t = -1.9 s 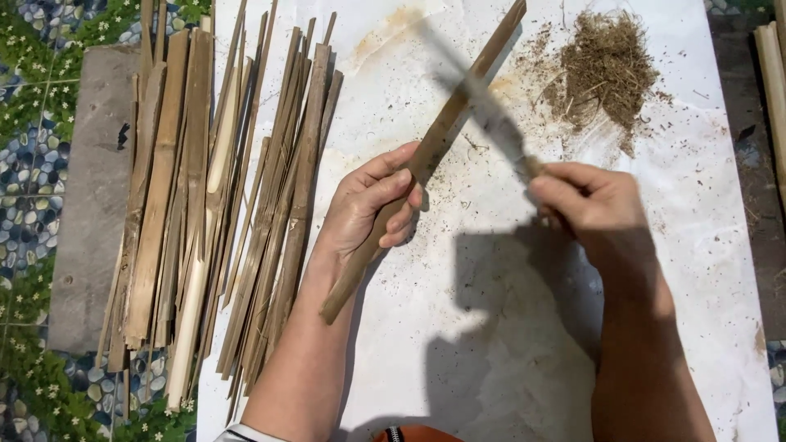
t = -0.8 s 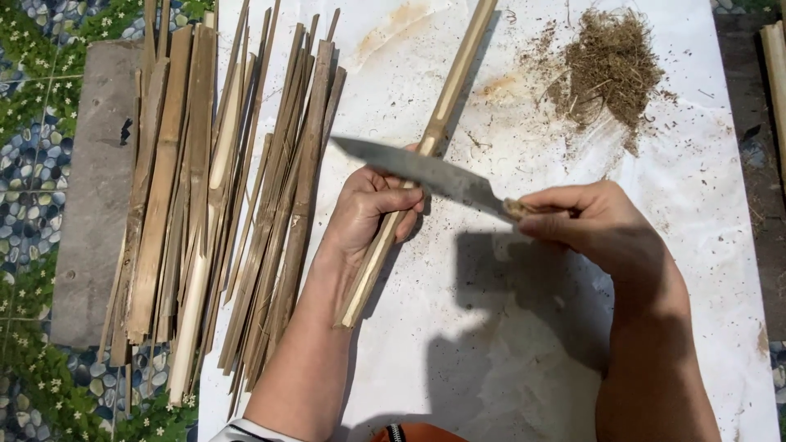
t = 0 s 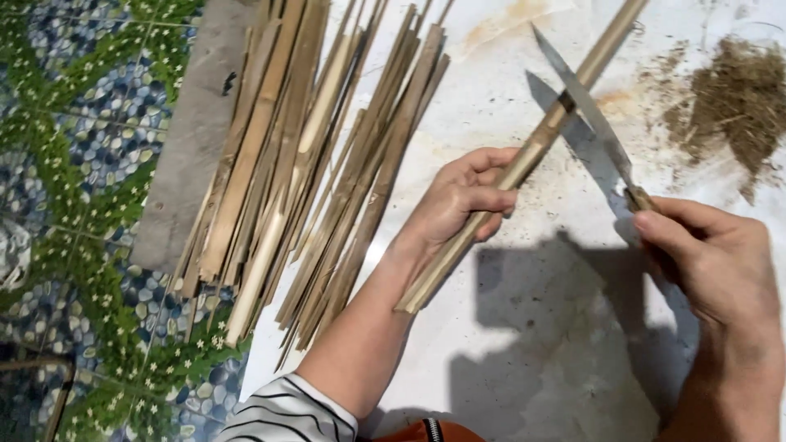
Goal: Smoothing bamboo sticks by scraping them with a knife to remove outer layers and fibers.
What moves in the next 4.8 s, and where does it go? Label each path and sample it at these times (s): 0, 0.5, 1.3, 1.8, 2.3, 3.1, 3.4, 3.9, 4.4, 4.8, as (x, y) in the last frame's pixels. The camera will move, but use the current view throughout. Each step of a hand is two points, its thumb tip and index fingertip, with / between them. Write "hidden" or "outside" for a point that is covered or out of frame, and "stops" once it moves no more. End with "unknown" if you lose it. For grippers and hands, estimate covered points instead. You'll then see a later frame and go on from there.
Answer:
wooden-handled knife: (609, 141) (563, 186) (645, 142) (609, 156) (595, 158) (586, 160) (557, 167) (581, 159) (563, 165) (591, 138)
split bamboo strip with pale inner face: (531, 150) (526, 145) (523, 141) (488, 144) (473, 147) (469, 179) (478, 179) (485, 184) (478, 184) (483, 176)
left hand: (515, 203)/(526, 163) (509, 189)/(513, 171) (505, 165)/(516, 126) (477, 140)/(504, 128) (472, 133)/(483, 162) (480, 152)/(502, 161) (489, 167)/(513, 154) (503, 168)/(519, 169) (486, 172)/(516, 161) (496, 169)/(511, 169)
right hand: (637, 214)/(641, 201) (615, 241)/(613, 219) (661, 204)/(643, 204) (639, 215)/(624, 208) (629, 218)/(625, 208) (621, 226)/(622, 208) (609, 237)/(610, 214) (612, 231)/(621, 201) (611, 233)/(616, 212) (622, 215)/(626, 203)

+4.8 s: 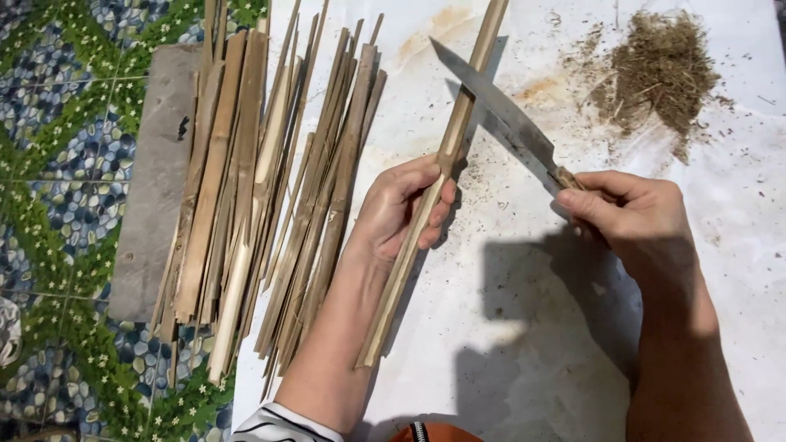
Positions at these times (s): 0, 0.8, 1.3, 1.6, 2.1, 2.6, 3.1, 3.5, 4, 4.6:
wooden-handled knife: (522, 129) (498, 167) (543, 143) (512, 137) (500, 142) (497, 146) (535, 129) (503, 166) (505, 129) (517, 133)
split bamboo strip with pale inner face: (438, 179) (434, 202) (439, 198) (380, 199) (375, 194) (375, 194) (375, 194) (375, 194) (326, 203) (304, 219)
narrow brown bamboo stick with a node: (192, 194) (192, 194) (192, 194) (192, 194) (192, 194) (197, 193) (303, 180) (419, 189) (374, 167) (441, 175)
left hand: (437, 172)/(451, 170) (452, 171)/(455, 178) (453, 185)/(453, 149) (375, 187)/(368, 141) (232, 190)/(214, 144) (179, 194)/(187, 197) (293, 95)/(318, 102) (431, 183)/(430, 156) (372, 167)/(383, 144) (452, 183)/(455, 144)
right hand: (562, 196)/(566, 184) (555, 217)/(552, 209) (565, 184)/(564, 181) (548, 192)/(549, 188) (542, 200)/(545, 192) (540, 205)/(542, 197) (564, 189)/(558, 191) (559, 218)/(554, 204) (556, 183)/(555, 173) (569, 181)/(570, 174)

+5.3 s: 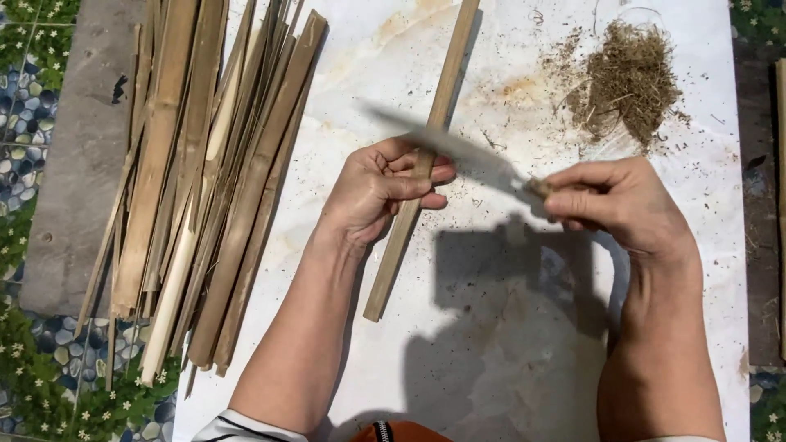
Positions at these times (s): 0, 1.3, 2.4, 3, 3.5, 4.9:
wooden-handled knife: (481, 161) (480, 131) (447, 179) (467, 161) (477, 124) (491, 109)
narrow brown bamboo stick with a node: (425, 157) (433, 129) (429, 125) (435, 131) (435, 131) (449, 132)
left hand: (430, 194)/(436, 141) (417, 166)/(434, 132) (408, 152)/(427, 126) (409, 165)/(428, 174) (413, 161)/(438, 133) (434, 179)/(452, 134)
right hand: (548, 209)/(542, 188) (538, 199)/(538, 179) (522, 216)/(516, 199) (532, 210)/(527, 193) (525, 186)/(530, 172) (535, 178)/(542, 169)

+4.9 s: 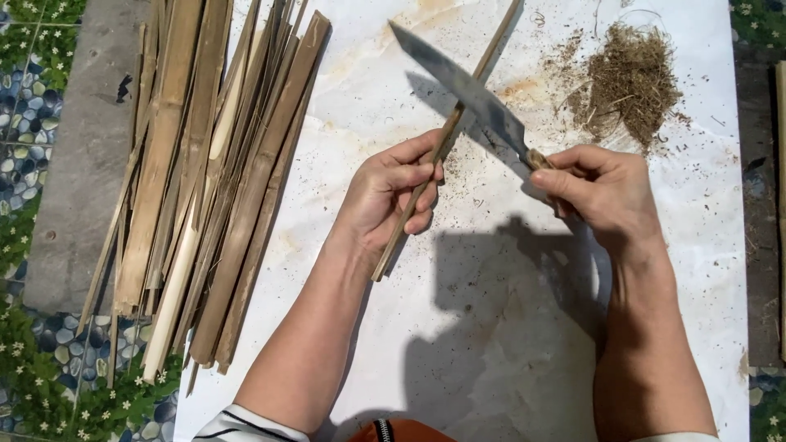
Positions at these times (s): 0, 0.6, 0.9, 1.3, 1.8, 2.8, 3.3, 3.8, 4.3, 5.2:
wooden-handled knife: (489, 110) (487, 116) (488, 113) (486, 113) (463, 156) (454, 164) (466, 137) (455, 172) (472, 132) (474, 129)
left hand: (432, 179)/(450, 135) (430, 179)/(447, 131) (427, 173)/(443, 131) (424, 173)/(444, 135) (422, 167)/(434, 178) (415, 165)/(439, 127) (418, 162)/(421, 159) (406, 144)/(434, 122) (416, 162)/(429, 139) (420, 160)/(438, 136)
right hand: (532, 178)/(539, 170) (533, 183)/(536, 170) (531, 189)/(533, 174) (533, 181)/(538, 167) (524, 205)/(524, 190) (519, 211)/(520, 198) (521, 195)/(526, 177) (525, 214)/(520, 195) (526, 190)/(533, 177) (525, 187)/(533, 172)

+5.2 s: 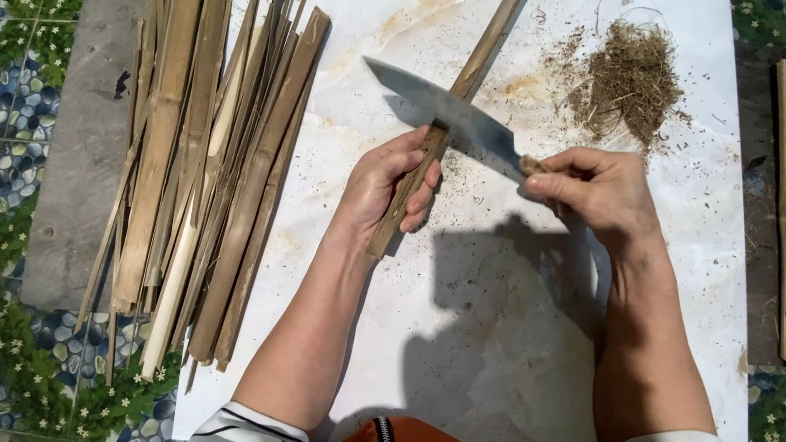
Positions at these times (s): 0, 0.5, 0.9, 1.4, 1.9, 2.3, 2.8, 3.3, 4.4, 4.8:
wooden-handled knife: (474, 126) (468, 143) (462, 160) (475, 123) (472, 140) (510, 92) (497, 116) (456, 134) (467, 143) (473, 151)
narrow brown bamboo stick with a node: (445, 120) (445, 117) (447, 118) (447, 116) (451, 117) (458, 116) (431, 120) (409, 124) (375, 124) (345, 133)
left hand: (420, 158)/(438, 133) (419, 159)/(413, 163) (414, 162)/(427, 186) (420, 162)/(442, 128) (420, 162)/(444, 141) (424, 166)/(450, 129) (415, 138)/(434, 119) (403, 136)/(401, 147) (373, 129)/(383, 123) (361, 152)/(352, 135)
right hand: (525, 184)/(533, 169) (524, 200)/(526, 184) (528, 207)/(531, 184) (524, 183)/(533, 173) (528, 192)/(534, 176) (548, 165)/(552, 156) (546, 178)/(540, 173) (513, 197)/(506, 179) (475, 232)/(483, 209) (477, 281)/(495, 252)

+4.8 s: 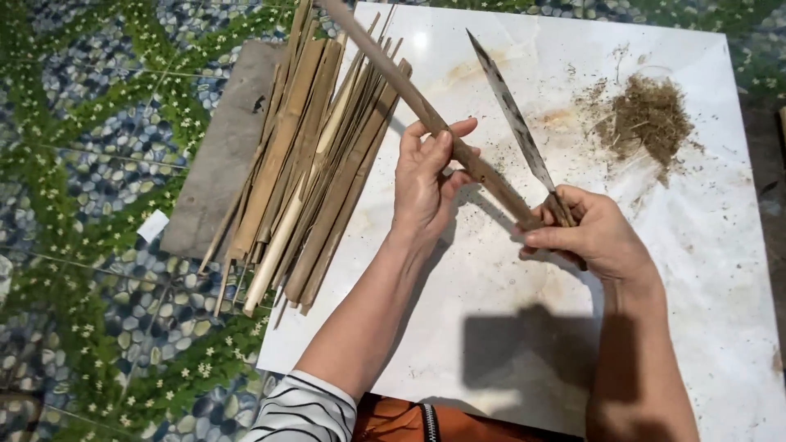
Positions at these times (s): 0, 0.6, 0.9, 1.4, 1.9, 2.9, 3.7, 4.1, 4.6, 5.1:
wooden-handled knife: (526, 141) (656, 131) (660, 128) (464, 169) (462, 172) (466, 164) (465, 167) (497, 130) (470, 155) (481, 137)
narrow brown bamboo stick with a node: (436, 123) (448, 193) (459, 174) (460, 167) (452, 159) (462, 154) (461, 139) (489, 149) (462, 142) (473, 145)
left hand: (448, 133)/(439, 126) (442, 163)/(476, 187) (462, 197)/(475, 148) (453, 199)/(463, 171) (457, 173)/(457, 146) (459, 183)/(466, 168) (452, 170)/(464, 168) (474, 177)/(486, 161) (454, 169)/(461, 168) (463, 169)/(472, 155)
right hand: (526, 242)/(540, 221) (606, 204)/(616, 194) (605, 170)/(618, 156) (505, 222)/(504, 208) (500, 212)/(496, 202) (496, 204)/(495, 200) (501, 206)/(503, 199) (515, 185)/(516, 179) (503, 199)/(502, 202) (489, 200)/(503, 195)

